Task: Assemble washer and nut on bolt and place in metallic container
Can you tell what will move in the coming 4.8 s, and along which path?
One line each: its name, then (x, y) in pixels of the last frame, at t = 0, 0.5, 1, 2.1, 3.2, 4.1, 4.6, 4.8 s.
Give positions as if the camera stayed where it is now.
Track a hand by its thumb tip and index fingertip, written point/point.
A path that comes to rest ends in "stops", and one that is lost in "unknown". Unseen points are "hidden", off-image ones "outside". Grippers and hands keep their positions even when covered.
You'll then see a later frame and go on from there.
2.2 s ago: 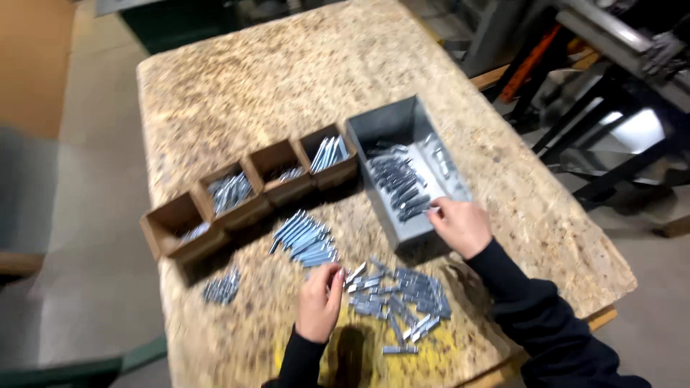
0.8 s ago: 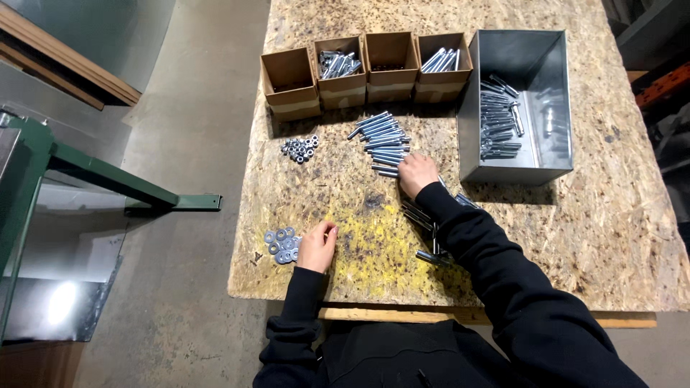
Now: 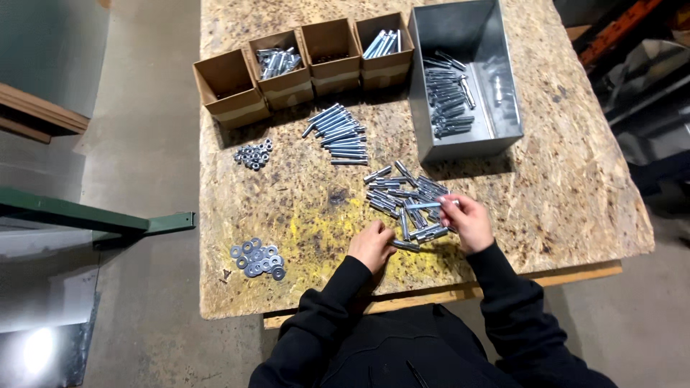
steel bolt: (430, 205) (394, 219) (372, 224) (345, 216) (338, 230) (337, 214) (336, 202) (339, 198)
slotted metal sleeve: (404, 246) (344, 205) (334, 215) (348, 216) (340, 230) (340, 215) (339, 206) (342, 203)
flat steel washer: hidden hidden hidden (254, 255) (270, 242) (326, 212) (330, 204) (332, 201)
left hand: (395, 249)/(391, 238) (353, 214)/(356, 204) (351, 216)/(344, 210) (259, 258)/(251, 247) (273, 238)/(266, 240) (322, 220)/(322, 205) (271, 171)/(257, 164) (270, 169)/(258, 164)
right hand: (445, 200)/(440, 197) (411, 221)/(406, 214) (391, 227)/(387, 221) (360, 217)/(352, 213) (352, 231)/(342, 226) (353, 218)/(343, 213) (354, 209)/(345, 203) (356, 206)/(347, 201)

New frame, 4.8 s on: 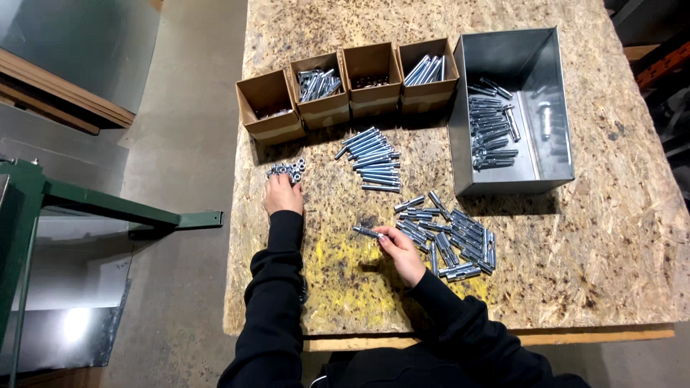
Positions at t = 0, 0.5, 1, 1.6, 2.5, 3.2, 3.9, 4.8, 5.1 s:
steel bolt: (369, 233) (366, 227) (350, 250) (356, 268) (362, 270) (362, 269) (364, 267) stops
slotted metal sleeve: (370, 233) (367, 227) (352, 250) (358, 268) (363, 270) (363, 269) (365, 267) stops
flat steel washer: (360, 230) (357, 224) (340, 250) (344, 268) (349, 271) (348, 269) (353, 268) (356, 261) (357, 263)
steel hex nut: hidden (298, 193) (331, 252) (339, 270) (344, 272) (345, 268) (349, 269) (352, 262) (354, 262)
left hand: (300, 187)/(288, 182) (306, 194)/(298, 192) (333, 257)/(328, 248) (338, 269)/(337, 264) (345, 268)/(347, 267) (349, 270)/(345, 260) (353, 276)/(354, 272) (353, 265)/(355, 255) (354, 262)/(355, 268)
right hand: (384, 238)/(375, 230) (381, 231)/(371, 224) (367, 252)/(355, 244) (372, 269)/(362, 262) (381, 268)/(369, 264) stops

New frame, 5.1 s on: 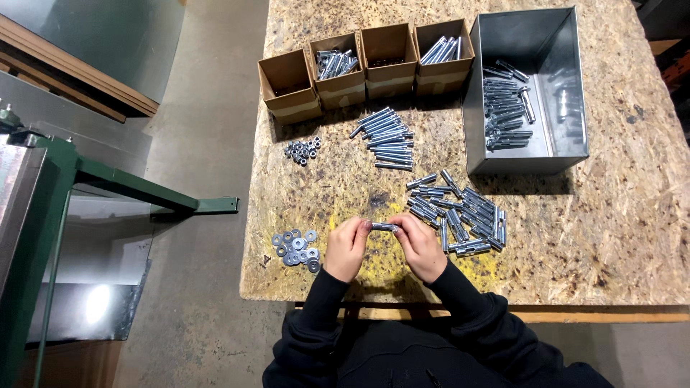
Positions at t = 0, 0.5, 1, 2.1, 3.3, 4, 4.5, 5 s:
steel bolt: (382, 226) (399, 224) (450, 203) hidden hidden (536, 135) stops
slotted metal sleeve: (383, 226) (401, 224) (451, 203) hidden hidden (537, 137) stops
flat steel washer: (371, 225) (389, 222) hidden hidden hidden (537, 119) stops
steel hex nut: (368, 225) (385, 221) hidden hidden hidden (537, 116) stops
steel bolt: (394, 166) (394, 166) (394, 166) (394, 166) (394, 166) (394, 166) (389, 170) (463, 197)
left hand: (368, 224)/(369, 231) (386, 219)/(382, 228) (432, 200)/(431, 208) (470, 152)/(468, 164) (429, 166)/(432, 170) (352, 203)/(355, 203) (373, 210)/(373, 205) (413, 222)/(408, 209)
right hand: (395, 226)/(386, 223) (413, 226)/(403, 224) (463, 210)/(454, 200) (531, 127)/(530, 134) (546, 123)/(554, 111) (412, 173)/(410, 164) (397, 167)/(401, 161) (475, 209)/(473, 200)

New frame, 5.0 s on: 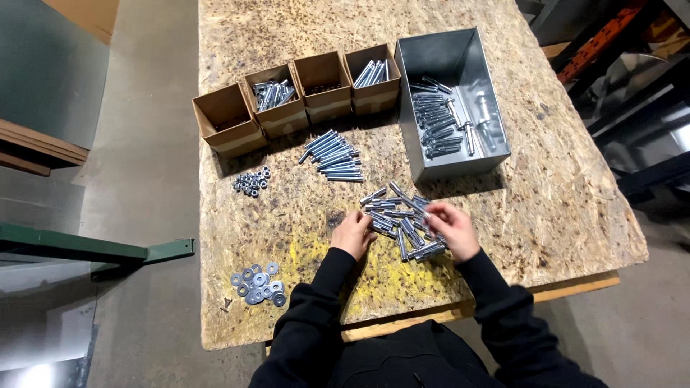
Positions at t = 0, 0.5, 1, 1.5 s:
steel bolt: (416, 207) (420, 221) (371, 232) (358, 240)
slotted metal sleeve: (378, 224) (350, 207) (332, 225) (352, 239)
left hand: (376, 236)/(369, 225) (350, 216)/(351, 212) (342, 228)/(335, 221) (372, 248)/(365, 235)
right hand: (429, 216)/(426, 208) (434, 228)/(423, 218) (390, 237)/(377, 226) (370, 238)/(362, 227)

